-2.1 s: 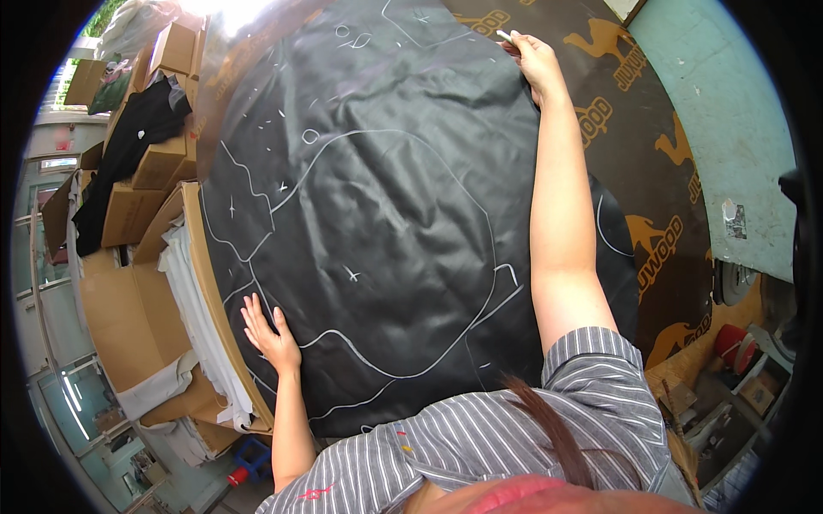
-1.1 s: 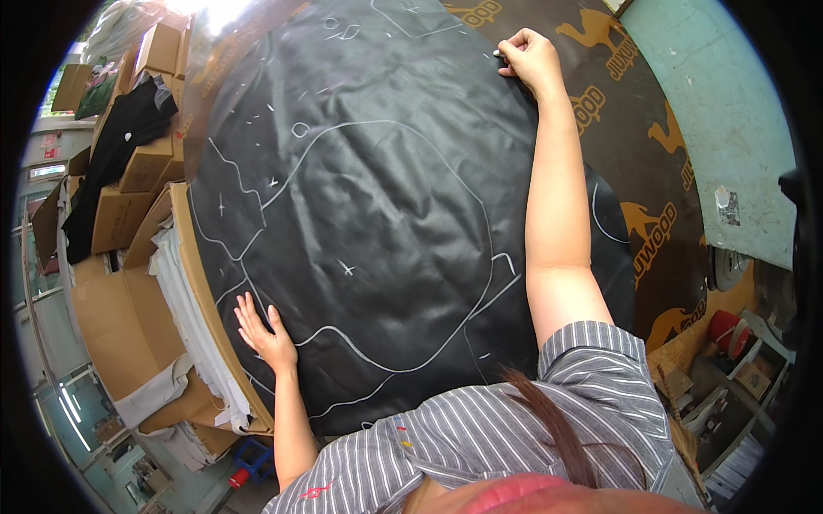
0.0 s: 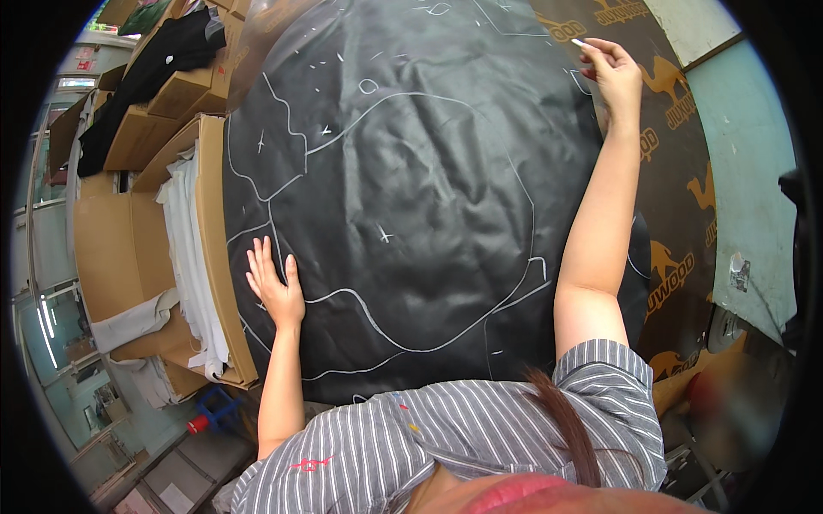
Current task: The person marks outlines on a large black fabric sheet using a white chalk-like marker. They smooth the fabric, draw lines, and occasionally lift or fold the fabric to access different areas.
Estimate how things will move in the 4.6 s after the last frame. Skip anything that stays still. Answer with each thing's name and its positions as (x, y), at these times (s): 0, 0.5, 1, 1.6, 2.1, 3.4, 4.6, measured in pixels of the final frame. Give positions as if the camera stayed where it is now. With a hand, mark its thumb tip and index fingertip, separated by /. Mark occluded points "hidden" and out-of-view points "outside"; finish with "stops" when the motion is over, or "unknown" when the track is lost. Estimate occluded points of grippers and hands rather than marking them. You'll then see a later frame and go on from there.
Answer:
white chalk marker: (579, 42) (489, 45) (561, 114) (432, 206) (456, 214) (546, 72) (697, 357)
black leather sheet with chalk outlines: (418, 193) (418, 193) (426, 211) (432, 217) (431, 223) (427, 197) (456, 207)
left hand: (291, 258)/(267, 238) (298, 258)/(270, 239) (258, 287)/(240, 271) (286, 291)/(258, 275) (287, 288)/(258, 273) (245, 141)/(229, 130) (374, 403)/(378, 385)
right hand: (583, 45)/(583, 46) (497, 41)/(495, 50) (574, 115)/(562, 118) (438, 213)/(443, 203) (467, 224)/(474, 214) (556, 82)/(561, 79) (694, 364)/(688, 349)

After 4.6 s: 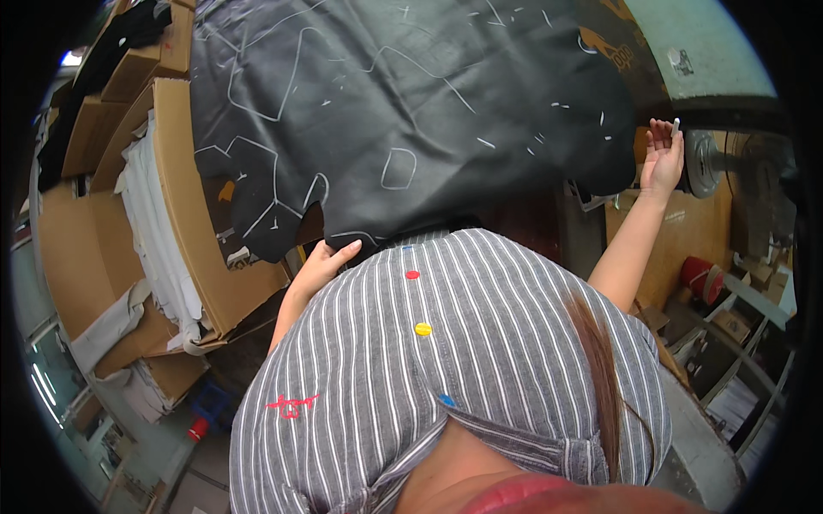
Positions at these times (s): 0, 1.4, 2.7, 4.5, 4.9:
white chalk marker: (676, 125) (517, 18) (640, 91) (471, 4) (459, 14)
black leather sheet with chalk outlines: (405, 84) outside (387, 61) (278, 82) (255, 161)
left hand: (358, 242)/(360, 235) (322, 195)/(301, 154) (414, 133)/(410, 107) (309, 117)/(287, 102) (282, 193)/(280, 181)
right hand: (677, 132)/(664, 120) (527, 11)/(520, 9) (645, 95)/(632, 89) (478, 5)/(468, 2) outside/(451, 10)

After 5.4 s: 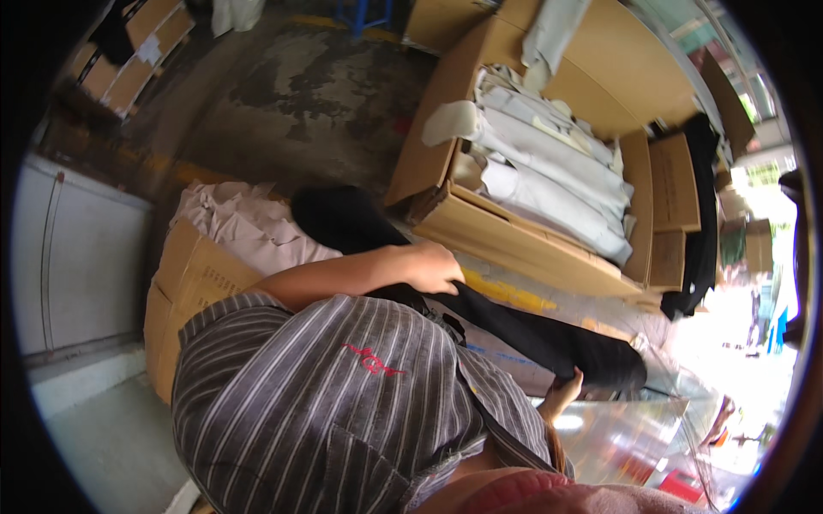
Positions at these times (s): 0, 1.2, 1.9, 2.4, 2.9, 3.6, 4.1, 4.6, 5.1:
black leather sheet with chalk outlines: (469, 306) (299, 55) (197, 31) (144, 18) hidden (82, 61) (82, 61) (82, 61) hidden
black leather sheet with oval hole: hidden hidden hidden hidden hidden hidden hidden outside (178, 28)
left hand: (452, 299)/(457, 287) (252, 76)/(253, 83) (172, 36)/(173, 41) (123, 52)/(124, 56) (83, 60)/(83, 67) unknown
right hand: (575, 374)/(573, 369) (390, 12)/(393, 13) outside outside unknown

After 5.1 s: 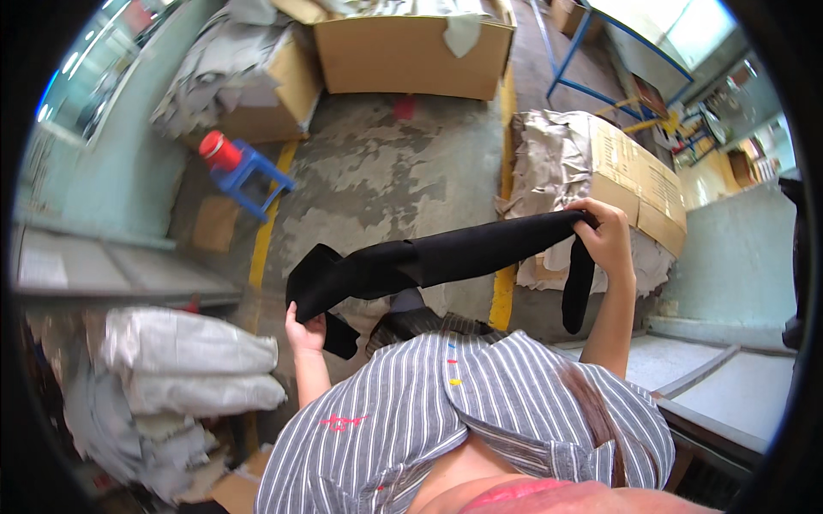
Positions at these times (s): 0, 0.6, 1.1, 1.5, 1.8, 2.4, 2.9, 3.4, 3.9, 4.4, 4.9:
black leather sheet with oval hole: (437, 257) (503, 66) (508, 6) outside outside outside outside outside outside outside outside
left hand: (292, 298)/(302, 291) (397, 49)/(404, 52) (414, 10)/(417, 13) outside outside outside outside outside outside outside outside
right hand: (582, 221)/(574, 208) (616, 124)/(613, 120) (579, 27)/(577, 24) (571, 4)/(569, 3) (573, 1)/(571, 0) outside/(614, 0) outside outside/(609, 0) (616, 11)/(620, 17) (629, 14)/(630, 19) (626, 7)/(631, 10)

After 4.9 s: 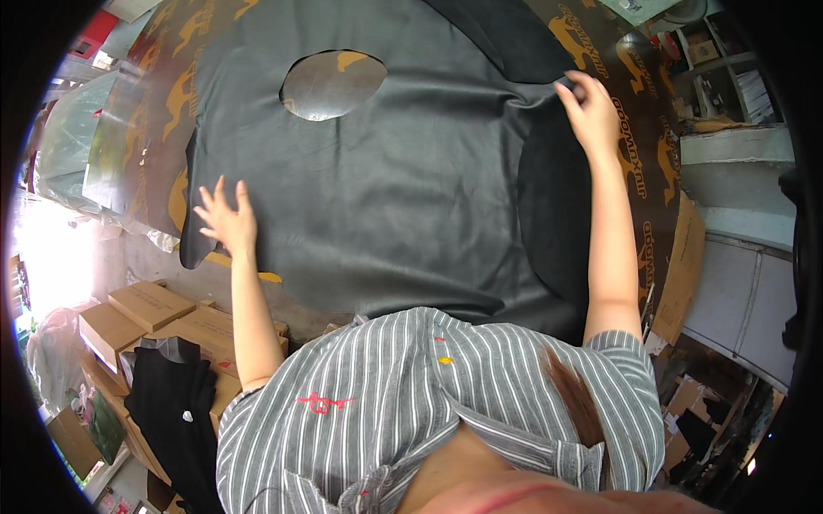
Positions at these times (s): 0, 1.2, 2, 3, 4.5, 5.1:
white chalk marker: hidden hidden (637, 217) hidden (63, 374) (52, 342)
black leather sheet with oval hole: (405, 173) (412, 164) (418, 183) (322, 14) stops
plain black leather sheet: (174, 418) (174, 418) (174, 418) (174, 418) (186, 405) (178, 382)
left hand: (239, 186)/(217, 180) (245, 109)/(219, 102) (311, 201)/(282, 180) (204, 424)/(203, 414) (215, 509)/(222, 494) (215, 508)/(211, 501)
right hand: (560, 90)/(571, 81) (517, 158)/(540, 136) (632, 212)/(637, 200) (176, 294)/(172, 288) (62, 374)/(65, 382) (59, 326)/(59, 334)

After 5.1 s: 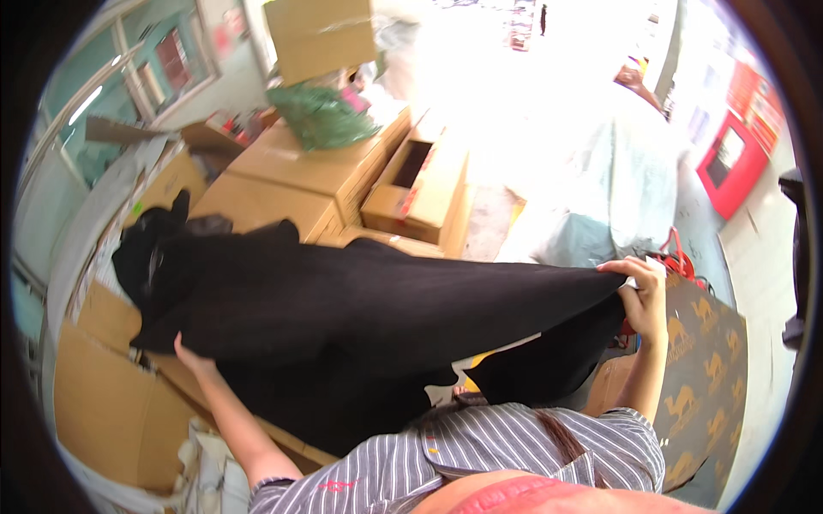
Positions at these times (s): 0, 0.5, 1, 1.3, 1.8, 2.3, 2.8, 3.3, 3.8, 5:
white chalk marker: (646, 295) (700, 348) (727, 480) hidden hidden (716, 480) (728, 364) (420, 415) (413, 437) outside
black leather sheet with oval hole: (694, 482) (694, 482) (694, 482) (694, 482) (694, 482) hidden hidden hidden hidden outside
plain black leather sheet: (373, 321) (402, 349) (580, 418) (648, 409) (691, 395) (649, 379) (525, 265) (292, 326) (315, 334) hidden
left hand: (177, 331)/(187, 316) (188, 341)/(202, 327) (301, 103)/(292, 103) (538, 64)/(529, 61) (719, 236)/(722, 244) (672, 255)/(677, 262) (220, 47)/(233, 49) (173, 325)/(165, 338) (140, 316)/(133, 320) (651, 487)/(652, 473)
right hand: (626, 290)/(609, 266) (689, 361)/(679, 335) (717, 483)/(721, 466) outside unknown

